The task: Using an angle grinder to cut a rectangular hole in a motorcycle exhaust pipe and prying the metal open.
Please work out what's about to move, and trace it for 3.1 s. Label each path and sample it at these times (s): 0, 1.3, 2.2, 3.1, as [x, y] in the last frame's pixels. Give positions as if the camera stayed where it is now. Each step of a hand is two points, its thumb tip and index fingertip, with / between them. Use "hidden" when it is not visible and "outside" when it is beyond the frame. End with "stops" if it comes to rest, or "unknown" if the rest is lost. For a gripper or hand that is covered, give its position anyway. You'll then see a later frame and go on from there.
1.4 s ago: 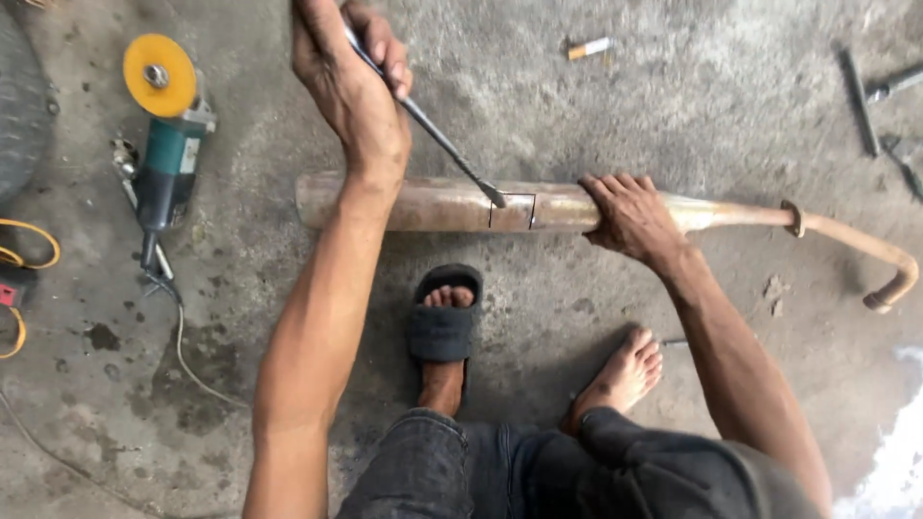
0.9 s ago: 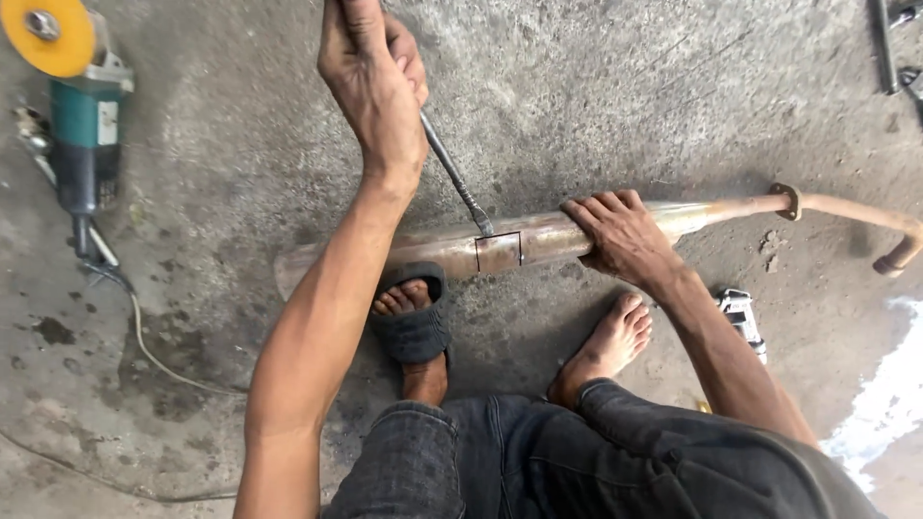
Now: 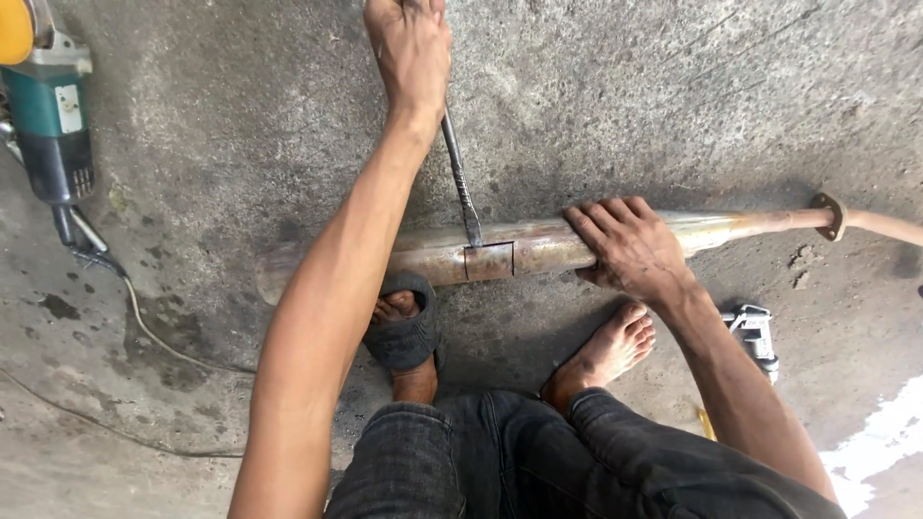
long steel pry bar: [446, 127] [394, 107] [464, 127] [468, 112]
left hand: outside outside outside/[454, 13] outside/[479, 1]

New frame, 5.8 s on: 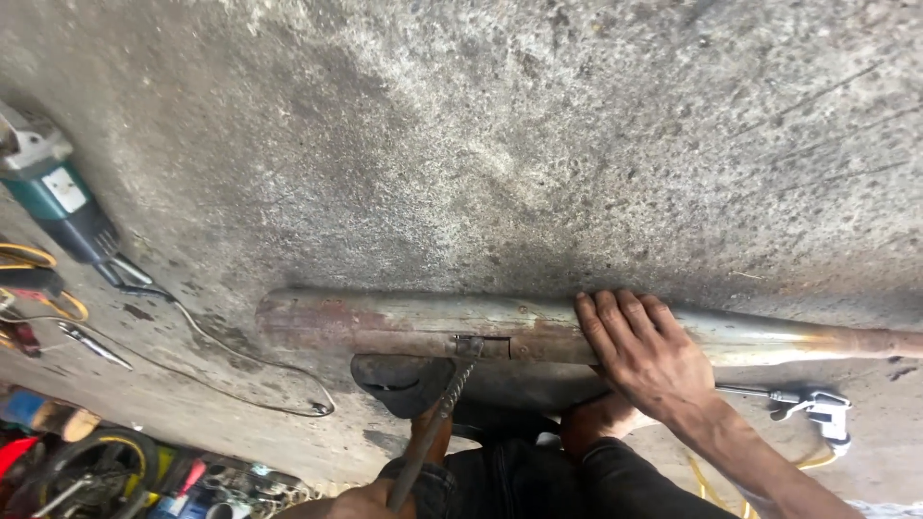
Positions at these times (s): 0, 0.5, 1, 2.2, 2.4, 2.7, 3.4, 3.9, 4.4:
long steel pry bar: [408, 473] [298, 373] [274, 328] [490, 246] [472, 186] [486, 187] [489, 188] [474, 323] [436, 180]
left hand: [388, 501]/[407, 506] [212, 374]/[269, 411] [151, 335]/[238, 352] [517, 255]/[560, 233] [496, 49]/[532, 83] [513, 42]/[552, 57] [511, 43]/[542, 63] [520, 364]/[535, 350] [455, 146]/[484, 173]
right hand: [608, 327]/[583, 296] [594, 344]/[577, 295] [580, 345]/[586, 286] stops

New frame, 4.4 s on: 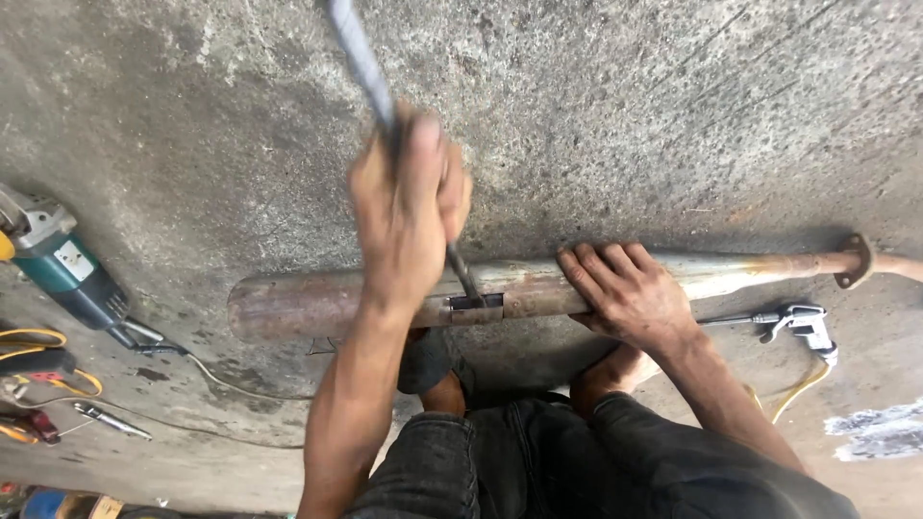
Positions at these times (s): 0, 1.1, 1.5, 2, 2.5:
long steel pry bar: [411, 166] [372, 201] [368, 208] [447, 185] [436, 179]
left hand: [421, 136]/[448, 154] [401, 197]/[421, 229] [401, 210]/[418, 241] [430, 91]/[442, 129] [423, 75]/[417, 119]
right hand: [568, 313]/[564, 253] [579, 290]/[568, 255] [578, 276]/[568, 255] [579, 304]/[555, 248] [564, 316]/[559, 246]

